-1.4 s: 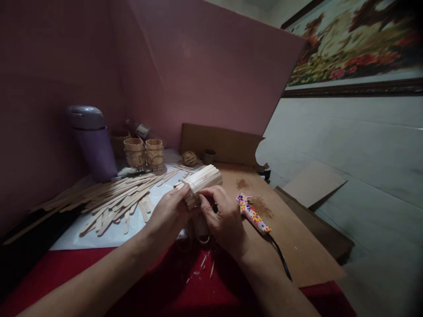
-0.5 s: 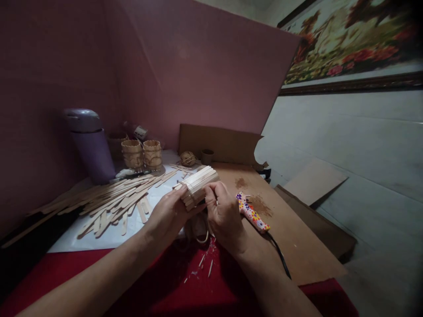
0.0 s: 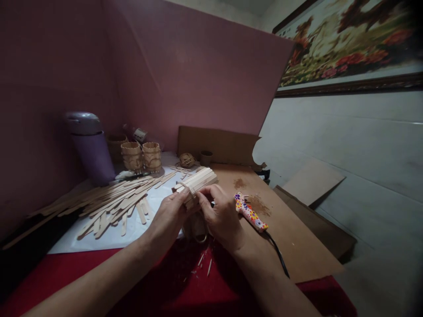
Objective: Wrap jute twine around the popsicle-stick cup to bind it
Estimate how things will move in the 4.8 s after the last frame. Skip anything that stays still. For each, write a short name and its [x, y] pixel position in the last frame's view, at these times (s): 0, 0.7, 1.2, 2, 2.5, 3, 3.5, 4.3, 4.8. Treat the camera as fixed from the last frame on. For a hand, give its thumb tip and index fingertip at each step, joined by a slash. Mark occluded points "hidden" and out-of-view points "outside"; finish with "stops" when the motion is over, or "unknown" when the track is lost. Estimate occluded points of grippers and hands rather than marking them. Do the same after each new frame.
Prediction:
left hand: [194, 189]/[203, 195] [193, 191]/[200, 195] [193, 191]/[198, 197] [193, 191]/[198, 202] [193, 190]/[203, 190] [192, 190]/[200, 197] [194, 190]/[204, 196] [192, 191]/[190, 209] [188, 186]/[201, 185]
right hand: [200, 194]/[197, 198] [201, 194]/[198, 196] [201, 195]/[199, 198] [199, 198]/[195, 202] [209, 191]/[203, 189] [199, 197]/[196, 200] [205, 192]/[202, 194] [200, 197]/[197, 199] [205, 190]/[204, 201]

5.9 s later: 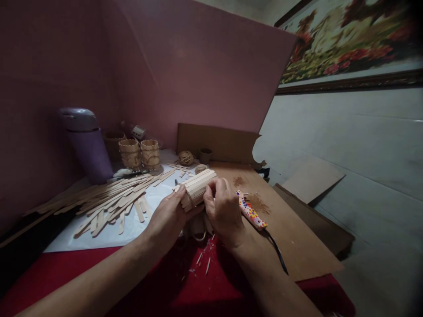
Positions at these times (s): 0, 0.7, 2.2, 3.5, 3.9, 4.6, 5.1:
left hand: [190, 186]/[200, 182] [191, 186]/[189, 206] [192, 188]/[197, 201] [189, 187]/[199, 190] [188, 186]/[199, 182] [178, 182]/[188, 175] [188, 185]/[202, 179]
right hand: [211, 185]/[207, 188] [197, 196]/[195, 200] [200, 196]/[197, 198] [200, 193]/[198, 197] [209, 188]/[205, 190] [215, 191]/[207, 171] [213, 174]/[214, 175]

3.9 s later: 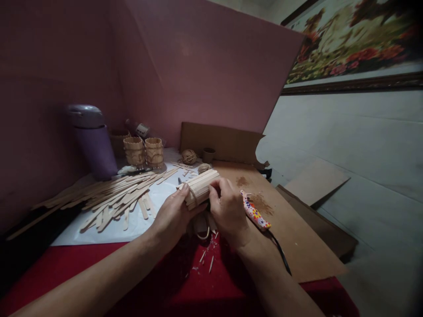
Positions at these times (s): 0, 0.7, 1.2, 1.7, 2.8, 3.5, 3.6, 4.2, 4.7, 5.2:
left hand: [192, 185]/[202, 181] [182, 180]/[192, 174] [192, 184]/[206, 178] [187, 180]/[201, 173] [199, 187]/[196, 204] [189, 184]/[198, 183] [191, 185]/[196, 189] [198, 188]/[194, 204] [202, 189]/[212, 187] [195, 187]/[203, 187]
right hand: [213, 187]/[209, 189] [218, 190]/[210, 170] [217, 173]/[217, 174] [221, 180]/[217, 175] [201, 194]/[202, 197] [201, 193]/[200, 193] [200, 193]/[198, 194] [202, 195]/[201, 197] [212, 186]/[209, 187] [206, 187]/[208, 192]

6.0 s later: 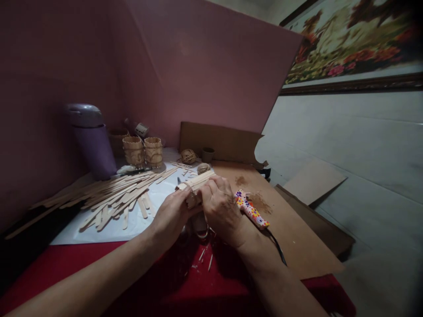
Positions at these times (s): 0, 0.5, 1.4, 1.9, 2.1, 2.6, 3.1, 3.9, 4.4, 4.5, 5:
left hand: [196, 188]/[202, 192] [194, 186]/[206, 180] [198, 190]/[196, 200] [191, 186]/[203, 179] [191, 186]/[201, 185] [197, 188]/[200, 195] [191, 187]/[202, 182] [191, 182]/[204, 176] [191, 186]/[198, 190] [191, 187]/[198, 190] [195, 188]/[200, 195]
right hand: [201, 192]/[200, 195] [212, 182]/[210, 183] [201, 193]/[201, 195] [207, 185]/[204, 186] [202, 191]/[200, 192] [202, 191]/[203, 192] [202, 190]/[202, 191] [213, 183]/[209, 184] [200, 192]/[200, 195] stops

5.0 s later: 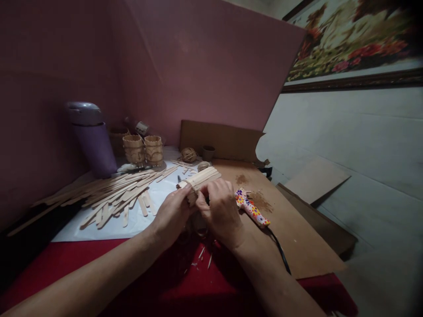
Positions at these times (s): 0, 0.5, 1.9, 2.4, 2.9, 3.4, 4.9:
left hand: [195, 186]/[200, 193] [190, 182]/[199, 178] [188, 181]/[194, 189] [191, 183]/[186, 206] [190, 182]/[197, 188] [196, 187]/[189, 208] [195, 186]/[193, 203]
right hand: [200, 193]/[200, 196] [209, 185]/[206, 185] [198, 191]/[197, 193] stops

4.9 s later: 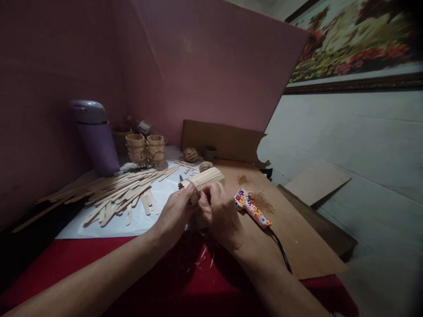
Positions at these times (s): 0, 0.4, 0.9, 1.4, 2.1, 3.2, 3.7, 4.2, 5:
left hand: [199, 185]/[197, 202] [195, 184]/[205, 187] [199, 185]/[197, 202] [195, 183]/[205, 181] [197, 185]/[203, 191] [198, 184]/[207, 180] [202, 186]/[204, 197] [203, 188]/[199, 202] [194, 182]/[203, 179]
right hand: [203, 192]/[201, 194] [206, 190]/[202, 191] [203, 192]/[200, 194] [216, 183]/[213, 184] [203, 191]/[199, 192] [219, 180]/[213, 177] [202, 191]/[199, 192] [202, 191]/[200, 191] [212, 182]/[206, 180]

